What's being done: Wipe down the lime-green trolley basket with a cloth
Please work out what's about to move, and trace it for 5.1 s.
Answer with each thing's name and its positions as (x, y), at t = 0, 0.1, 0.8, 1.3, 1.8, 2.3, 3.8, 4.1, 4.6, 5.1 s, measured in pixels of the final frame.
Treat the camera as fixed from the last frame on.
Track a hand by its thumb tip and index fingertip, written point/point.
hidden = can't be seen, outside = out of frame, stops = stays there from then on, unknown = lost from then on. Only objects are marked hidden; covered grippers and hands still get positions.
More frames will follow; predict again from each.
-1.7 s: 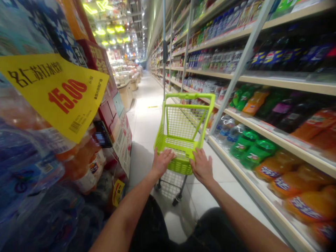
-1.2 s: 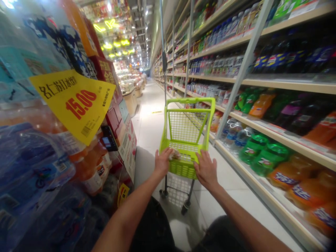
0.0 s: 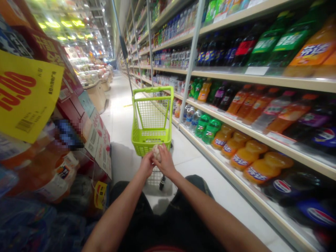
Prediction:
small whitish cloth: (156, 152) (158, 152) (143, 142) (155, 142) (168, 137) (162, 138) (139, 145) (141, 145) (146, 146) (160, 145)
left hand: (155, 152)/(156, 151) (155, 152)/(157, 152) (137, 152)/(139, 142) (142, 151)/(145, 141) (141, 150)/(144, 139) (140, 151)/(143, 139) (132, 155)/(133, 143) (128, 170)/(128, 159) (137, 167)/(139, 155) (146, 166)/(149, 153)
right hand: (153, 158)/(157, 146) (156, 156)/(159, 146) (143, 146)/(139, 142) (158, 146)/(153, 139) (169, 140)/(166, 135) (165, 141)/(160, 134) (140, 148)/(134, 143) (145, 158)/(140, 157) (145, 152)/(139, 148) (160, 152)/(154, 147)

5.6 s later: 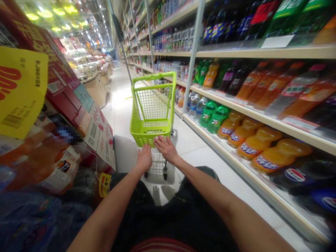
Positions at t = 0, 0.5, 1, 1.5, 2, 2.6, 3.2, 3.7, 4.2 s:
small whitish cloth: (158, 141) hidden hidden hidden hidden hidden (157, 142) (159, 133) (167, 132)
left hand: (148, 157)/(150, 145) (141, 159)/(142, 147) (133, 159)/(133, 148) (131, 158)/(131, 147) (137, 157)/(138, 145) (143, 157)/(144, 144) (147, 156)/(149, 144) (138, 141)/(139, 131) (139, 149)/(140, 136)
right hand: (160, 147)/(153, 143) (153, 152)/(148, 150) (142, 150)/(138, 148) (139, 150)/(135, 149) (147, 148)/(142, 146) (158, 150)/(151, 148) (160, 148)/(153, 144) (161, 135)/(155, 128) (170, 137)/(165, 130)

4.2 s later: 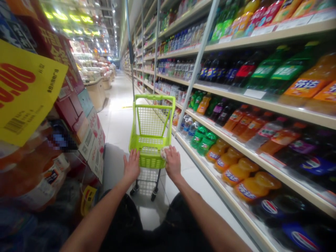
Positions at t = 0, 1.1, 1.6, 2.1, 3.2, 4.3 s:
lime-green shopping trolley: (151, 137) (156, 132) (155, 131) (154, 130) (160, 130) (157, 135)
small whitish cloth: (165, 152) (157, 151) (168, 149) (157, 150) (168, 152) (183, 154)
left hand: (135, 164)/(138, 151) (143, 158)/(147, 149) (143, 155)/(147, 150) (148, 157)/(153, 149) (160, 155)/(158, 155) (155, 148)/(160, 138)
right hand: (168, 157)/(164, 150) (160, 156)/(155, 149) (170, 152)/(168, 146) (163, 154)/(159, 148) (171, 157)/(168, 150) (184, 157)/(183, 149)

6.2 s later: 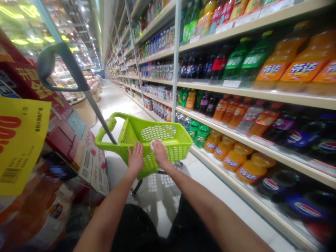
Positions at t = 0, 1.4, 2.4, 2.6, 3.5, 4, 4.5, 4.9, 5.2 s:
small whitish cloth: (154, 146) (132, 144) (147, 147) (153, 147) (142, 147) (133, 148) (123, 149) (124, 142) (128, 146)
left hand: (140, 158)/(142, 144) (121, 157)/(123, 145) (138, 158)/(140, 146) (133, 159)/(135, 146) (125, 160)/(125, 147) (122, 159)/(121, 146) (118, 154)/(117, 142) (112, 155)/(105, 143) (119, 158)/(116, 145)
right hand: (157, 150)/(152, 143) (137, 149)/(131, 143) (152, 151)/(147, 144) (159, 152)/(152, 144) (145, 151)/(140, 143) (139, 152)/(132, 145) (126, 150)/(120, 146) (128, 147)/(123, 140) (133, 150)/(127, 144)

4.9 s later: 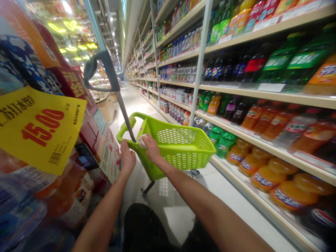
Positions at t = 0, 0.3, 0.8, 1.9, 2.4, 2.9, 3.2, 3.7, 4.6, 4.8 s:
lime-green shopping trolley: (167, 146) (167, 146) (165, 146) (165, 144) (163, 143) (164, 144) (166, 149) (160, 153) (165, 150) (164, 152)
small whitish cloth: (143, 141) (146, 145) (160, 148) (174, 149) (182, 148) (201, 150) (158, 141) (109, 92) (129, 141) (124, 124)
left hand: (131, 152)/(126, 139) (137, 155)/(136, 143) (149, 157)/(153, 145) (162, 157)/(165, 147) (171, 159)/(172, 148) (164, 158)/(163, 145) (154, 152)/(153, 140) (125, 148)/(119, 137) (125, 154)/(121, 141) (125, 154)/(121, 140)
right hand: (147, 146)/(142, 139) (151, 149)/(145, 143) (167, 153)/(161, 146) (178, 154)/(174, 146) (188, 154)/(182, 146) (204, 157)/(199, 147) (163, 144)/(156, 137) (115, 102)/(105, 98) (132, 147)/(125, 145) (128, 133)/(119, 130)

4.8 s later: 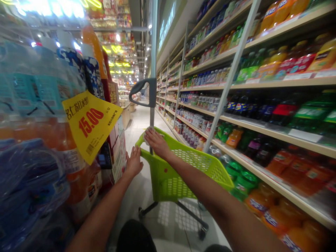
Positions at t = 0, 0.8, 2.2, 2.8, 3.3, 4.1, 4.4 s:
small whitish cloth: (149, 134) (156, 177) (164, 177) (174, 178) (185, 189) (203, 179) (205, 194)
left hand: (141, 162)/(140, 148) (142, 172)/(142, 157) (155, 192)/(157, 177) (164, 193)/(167, 178) (174, 197)/(178, 181) unknown
right hand: (150, 143)/(143, 138) (155, 183)/(151, 178) (166, 184)/(160, 178) (175, 184)/(170, 177) (186, 193)/(181, 184) (203, 188)/(199, 178) (206, 198)/(201, 189)

